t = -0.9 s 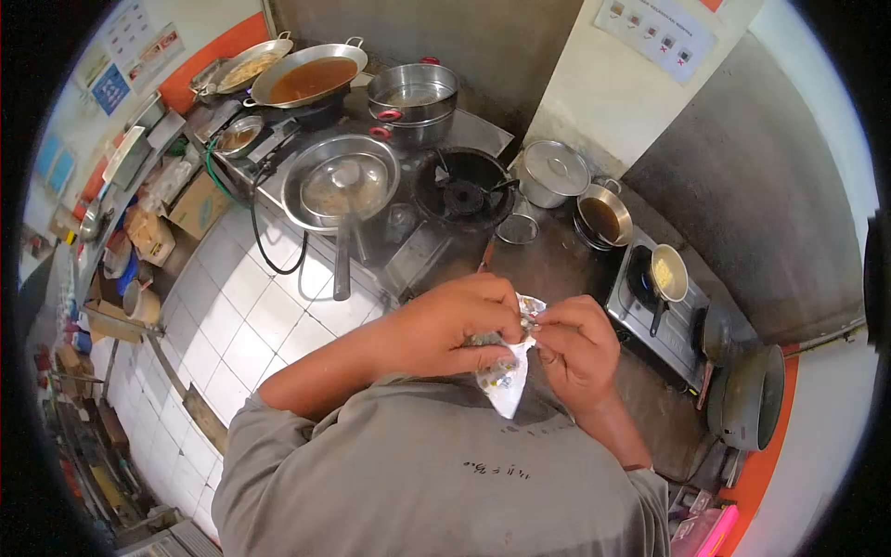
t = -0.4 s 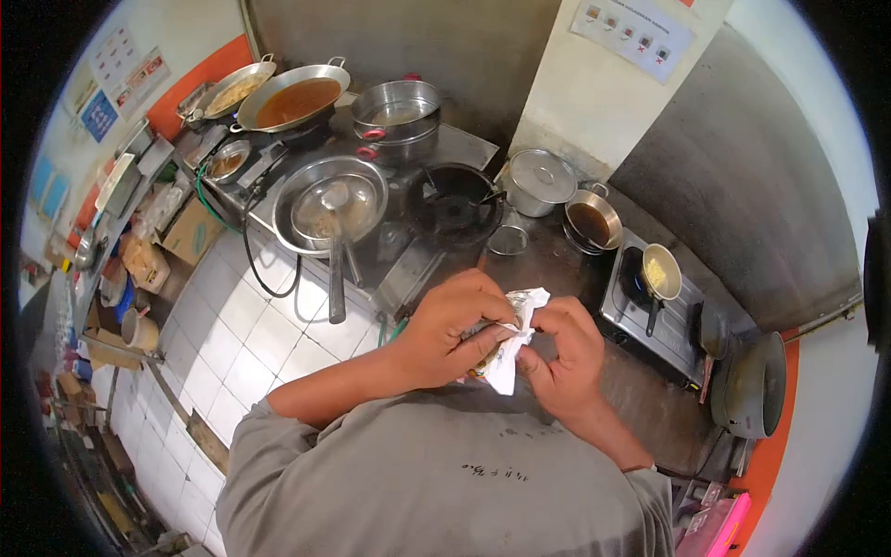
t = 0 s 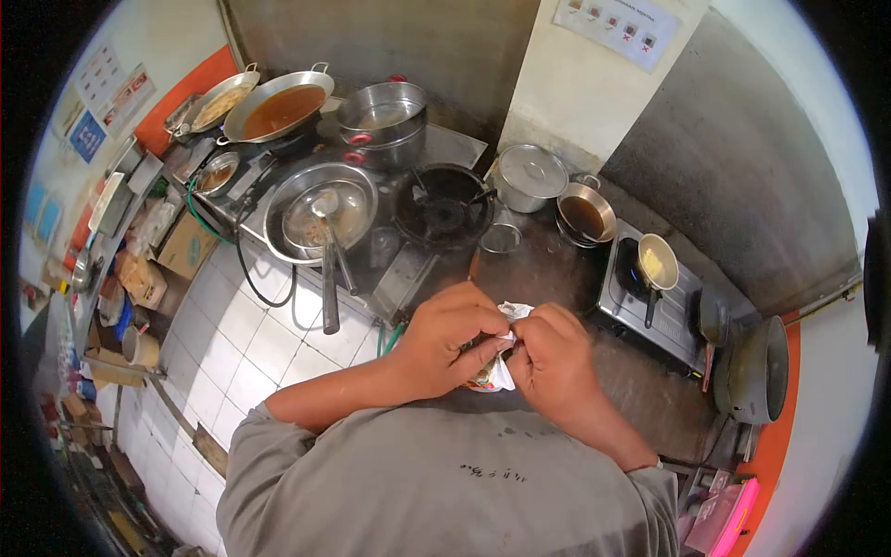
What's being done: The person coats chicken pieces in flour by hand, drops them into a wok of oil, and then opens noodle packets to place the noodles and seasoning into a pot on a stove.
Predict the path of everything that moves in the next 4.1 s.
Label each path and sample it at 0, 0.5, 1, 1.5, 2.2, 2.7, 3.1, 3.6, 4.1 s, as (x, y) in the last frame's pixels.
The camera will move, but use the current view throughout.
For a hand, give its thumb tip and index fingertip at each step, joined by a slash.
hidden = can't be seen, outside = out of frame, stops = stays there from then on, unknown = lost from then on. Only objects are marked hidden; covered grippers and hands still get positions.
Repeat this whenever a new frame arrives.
white instant noodle packet: (496, 359) (519, 354) (486, 357) (484, 367) (495, 380) (511, 368) (580, 349) (648, 316) (670, 265)
left hand: (500, 342)/(501, 335) (482, 344)/(491, 309) (508, 333)/(492, 327) (482, 336)/(486, 327) (496, 376)/(495, 349) (521, 330)/(523, 329) (562, 317)/(572, 315) (642, 282)/(642, 293) (670, 231)/(665, 242)
right hand: (511, 346)/(519, 338) (553, 338)/(547, 333) (532, 383)/(533, 368) (530, 421)/(535, 406) (539, 367)/(543, 364) (565, 363)/(559, 359) (621, 337)/(622, 325) (667, 309)/(668, 299) (682, 259)/(682, 248)

